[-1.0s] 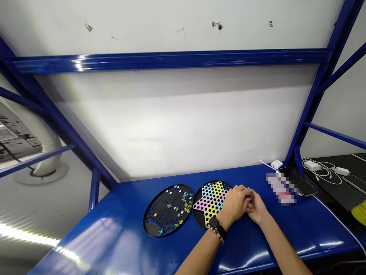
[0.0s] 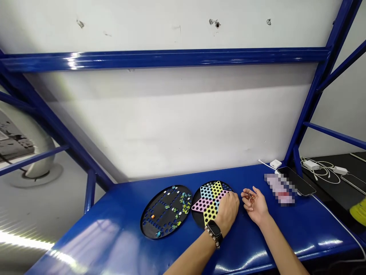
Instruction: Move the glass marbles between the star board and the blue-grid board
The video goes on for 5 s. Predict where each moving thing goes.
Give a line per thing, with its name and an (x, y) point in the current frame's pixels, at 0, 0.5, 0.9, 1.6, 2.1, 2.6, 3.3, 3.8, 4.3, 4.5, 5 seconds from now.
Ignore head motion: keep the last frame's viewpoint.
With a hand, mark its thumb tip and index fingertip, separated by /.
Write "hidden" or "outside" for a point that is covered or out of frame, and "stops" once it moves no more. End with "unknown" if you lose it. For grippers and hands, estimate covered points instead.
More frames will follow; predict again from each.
handful of red glass marbles: (251, 199) (250, 200) (220, 203) (174, 209) (178, 206) (178, 206) (178, 206) (178, 206) (178, 206) (178, 206) hidden
left hand: (232, 201)/(235, 201) (232, 194)/(233, 195) (220, 203)/(223, 194) (185, 227)/(184, 222) (187, 225)/(186, 220) (187, 225)/(186, 222) (187, 225)/(187, 221) (187, 225)/(187, 221) (188, 225)/(188, 222) (187, 225)/(188, 222) (182, 230)/(185, 227)
right hand: (250, 186)/(246, 191) (246, 187)/(243, 193) (220, 188)/(222, 199) (183, 199)/(182, 198) (231, 189)/(226, 188) unknown

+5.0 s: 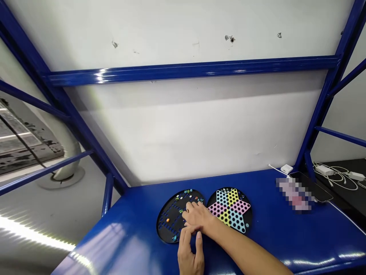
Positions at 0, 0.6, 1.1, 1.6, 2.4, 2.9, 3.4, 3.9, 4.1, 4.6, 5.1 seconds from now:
star Chinese checkers board: (229, 211) (229, 211) (229, 211) (229, 211) (229, 211) (229, 211) (229, 211) (229, 211) (229, 211) (226, 214) (228, 219)
right hand: (184, 224)/(185, 219) (246, 196)/(241, 192) (245, 197)/(241, 199) (244, 195)/(241, 196) (235, 189)/(232, 188) (243, 194)/(239, 193) (223, 194)/(223, 194) (214, 195)/(212, 195) (228, 191)/(228, 193) (220, 189)/(221, 184) (224, 196)/(229, 193)

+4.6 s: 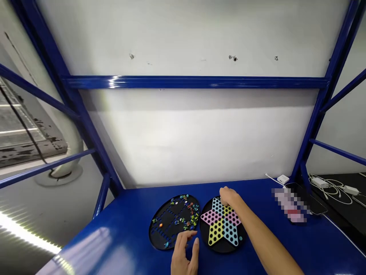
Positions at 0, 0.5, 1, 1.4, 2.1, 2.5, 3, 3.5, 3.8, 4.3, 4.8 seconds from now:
star Chinese checkers board: (222, 222) (224, 227) (223, 230) stops
right hand: (217, 196)/(219, 191) (221, 203)/(226, 201) (220, 201)/(225, 205) (219, 201)/(225, 205) (221, 202)/(226, 209) (215, 196)/(219, 203) (194, 211)/(193, 210) (230, 203)/(227, 205) (228, 204)/(224, 205) (229, 203)/(224, 202) (197, 209)/(194, 212)

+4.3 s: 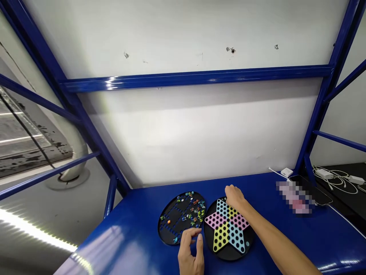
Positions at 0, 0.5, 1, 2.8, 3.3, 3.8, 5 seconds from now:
right hand: (232, 198)/(227, 198) (202, 205)/(199, 208) (223, 196)/(220, 198) (262, 192)/(260, 192) (261, 192)/(262, 194) (253, 198)/(257, 200) (251, 204)/(256, 210)

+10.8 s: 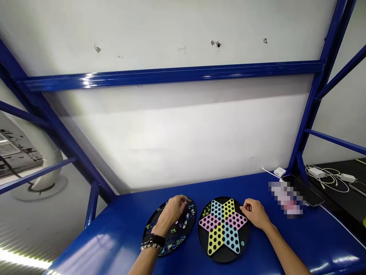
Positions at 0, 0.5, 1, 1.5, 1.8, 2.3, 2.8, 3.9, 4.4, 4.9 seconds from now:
left hand: (184, 201)/(186, 201) (226, 200)/(229, 199) (180, 200)/(184, 196) (190, 203)/(191, 202) (192, 206)/(194, 206) (196, 198)/(199, 198) (223, 198)/(225, 198) (189, 221)/(195, 216) (188, 210)/(189, 209) (200, 201)/(203, 198)

